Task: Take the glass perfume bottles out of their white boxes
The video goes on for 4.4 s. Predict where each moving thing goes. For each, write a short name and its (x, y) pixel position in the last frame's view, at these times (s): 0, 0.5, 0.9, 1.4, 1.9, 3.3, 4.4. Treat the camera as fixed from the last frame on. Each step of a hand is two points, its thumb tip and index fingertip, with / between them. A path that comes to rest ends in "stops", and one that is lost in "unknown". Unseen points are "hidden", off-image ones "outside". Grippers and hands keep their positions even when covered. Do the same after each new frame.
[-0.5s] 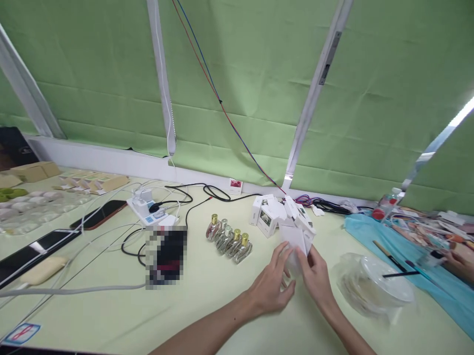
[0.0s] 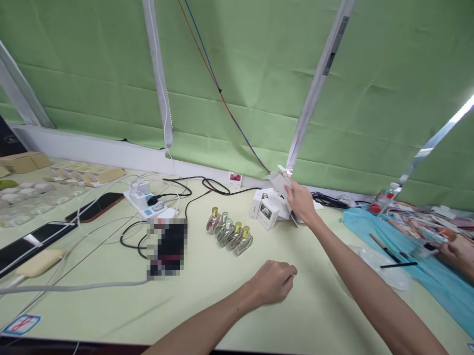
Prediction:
white perfume box with yellow picture: (286, 178) (270, 190) (271, 191) (279, 192) stops
white perfume box with dark green picture: (268, 214) (268, 214) (268, 214) (271, 224) (294, 247) (271, 265) (275, 264)
left hand: (288, 279)/(293, 283) (287, 283)/(290, 286) (287, 284)/(290, 286) (286, 267)/(288, 272) (291, 243)/(290, 241) (272, 264)/(262, 265) (261, 272)/(263, 265)
right hand: (287, 186)/(285, 177) (270, 199)/(271, 191) (272, 194)/(275, 193) (274, 222)/(273, 211) (291, 258)/(289, 241) (291, 253)/(287, 262) (295, 252)/(286, 248)

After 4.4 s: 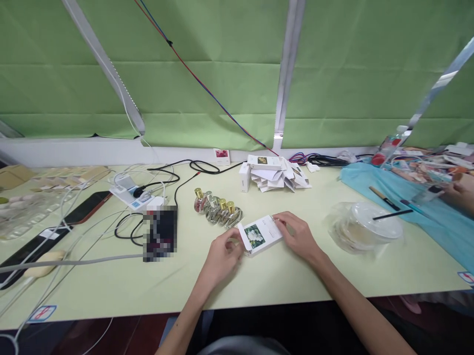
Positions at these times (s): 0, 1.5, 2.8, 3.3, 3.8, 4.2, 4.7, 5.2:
white perfume box with dark green picture: (260, 235) (262, 236) (280, 225) (282, 217) (280, 207) (266, 190) (214, 158) (209, 175)
white cardboard box insert: hidden hidden hidden (261, 219) (209, 170) (221, 180) (216, 184) (222, 187)
left hand: (245, 245)/(249, 237) (244, 249)/(249, 249) (236, 210)/(237, 216) (260, 215)/(267, 209) (197, 164)/(202, 163) (213, 180)/(213, 177) (209, 178)/(207, 178) (207, 173)/(204, 175)
right hand: (280, 221)/(271, 219) (269, 255)/(264, 220) (290, 234)/(288, 212) (283, 233)/(283, 204) (283, 214)/(280, 203) (269, 187)/(266, 191) (215, 164)/(214, 159) (204, 182)/(217, 180)

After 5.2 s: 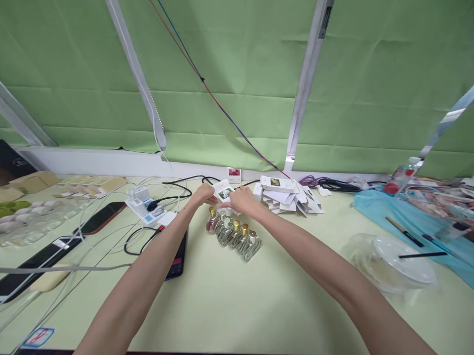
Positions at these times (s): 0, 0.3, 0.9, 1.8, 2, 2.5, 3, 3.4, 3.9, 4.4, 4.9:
white perfume box with dark green picture: (225, 192) (230, 194) (233, 193) (236, 196) stops
white perfume box with light green flower picture: (258, 192) (258, 194) (258, 197) (303, 260) (279, 272) (261, 294) (263, 289) (260, 291) (259, 293) (255, 294) (255, 292)
left hand: (223, 191)/(220, 193) (227, 191)/(224, 193) (232, 187)/(233, 184) (302, 261)/(294, 259) (273, 264)/(264, 270) (253, 297)/(233, 309) (253, 288)/(232, 301) (248, 277)/(240, 293) (233, 302)/(238, 289) (244, 314)/(244, 293) (236, 315)/(241, 308)
right hand: (222, 200)/(233, 199) (246, 189)/(252, 183) (259, 204)/(261, 193) (311, 263)/(308, 254) (297, 272)/(297, 276) (275, 271)/(274, 275) (278, 268)/(276, 276) (278, 271)/(277, 275) (290, 270)/(281, 259) (265, 321)/(254, 277) (266, 319)/(256, 276)

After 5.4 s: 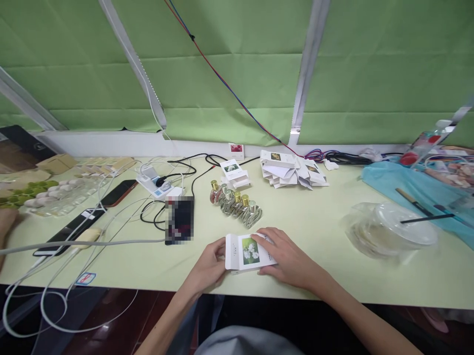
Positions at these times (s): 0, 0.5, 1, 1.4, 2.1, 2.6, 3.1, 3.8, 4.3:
white perfume box with light green flower picture: (251, 251) (251, 252) (261, 252) (299, 236) (311, 234) (311, 219) (309, 211) (230, 149) (230, 171)
white cardboard box insert: hidden hidden hidden hidden (287, 232) (285, 213) (245, 153) (226, 169) (231, 172)
round glass perfume bottle: hidden hidden hidden (262, 241) (259, 221) stops
left hand: (239, 263)/(244, 243) (233, 265)/(231, 254) (243, 255)/(245, 261) (249, 237)/(247, 236) (260, 210)/(261, 212) (285, 208)/(282, 195) (227, 149)/(231, 149) (220, 172)/(221, 169) (220, 169)/(220, 170)
right hand: (261, 272)/(252, 238) (261, 273)/(253, 238) (272, 274)/(259, 236) (315, 248)/(299, 222) (324, 251)/(310, 223) (311, 238)/(308, 206) (311, 222)/(309, 201) (235, 156)/(225, 150) (225, 180)/(227, 171)

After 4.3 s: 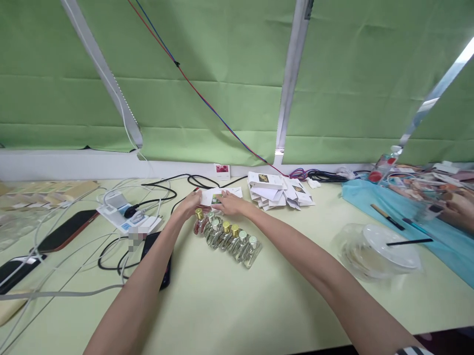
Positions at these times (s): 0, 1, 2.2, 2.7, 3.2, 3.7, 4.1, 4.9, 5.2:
white perfume box with light green flower picture: (220, 197) (225, 190) (235, 183) stops
white cardboard box insert: (221, 197) (231, 201) (225, 191) stops
round glass perfume bottle: (243, 248) (243, 248) (243, 248) (243, 248) (243, 248) (243, 248) (244, 247) (284, 227) (283, 226)
round glass perfume bottle: (251, 253) (251, 253) (251, 253) (251, 253) (251, 253) (251, 251) (253, 249) (291, 225) (290, 224)
row of glass perfume bottles: (218, 233) (218, 233) (218, 233) (218, 233) (218, 233) (221, 235) (222, 234) (258, 229) (257, 228)
pile of empty white boxes: (280, 193) (279, 193) (267, 194) stops
left hand: (209, 195)/(208, 196) (220, 187)/(220, 178) (226, 175)/(221, 179) (211, 174)/(207, 179) (197, 216)/(196, 211) (208, 248)/(211, 231) (212, 248)/(212, 228) (258, 241)/(243, 223) (258, 238)/(243, 221)
right hand: (214, 207)/(215, 196) (294, 173)/(298, 182) (286, 176)/(289, 187) (292, 177)/(295, 187) (268, 232)/(273, 223) (240, 268)/(255, 236) (244, 264)/(253, 236) (288, 239)/(283, 223) (286, 239)/(280, 218)

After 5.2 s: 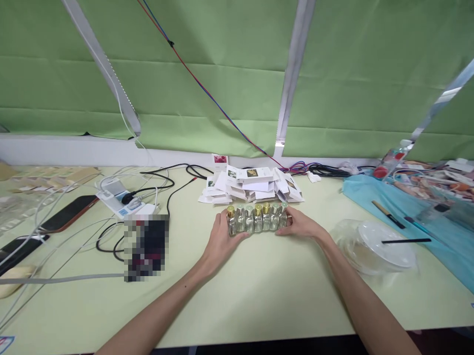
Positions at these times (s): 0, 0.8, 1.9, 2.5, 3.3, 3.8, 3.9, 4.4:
round glass perfume bottle: (275, 219) (266, 231) stops
round glass perfume bottle: (283, 218) hidden (273, 231) stops
left hand: (248, 230)/(235, 213) (243, 230)/(236, 201) (245, 226)/(236, 222) stops
right hand: (277, 232)/(273, 211) (253, 209)/(253, 193) (233, 215)/(231, 216) (232, 215)/(227, 219) (240, 214)/(231, 213) (239, 212)/(228, 215) (238, 213)/(228, 215) (227, 217)/(230, 212)

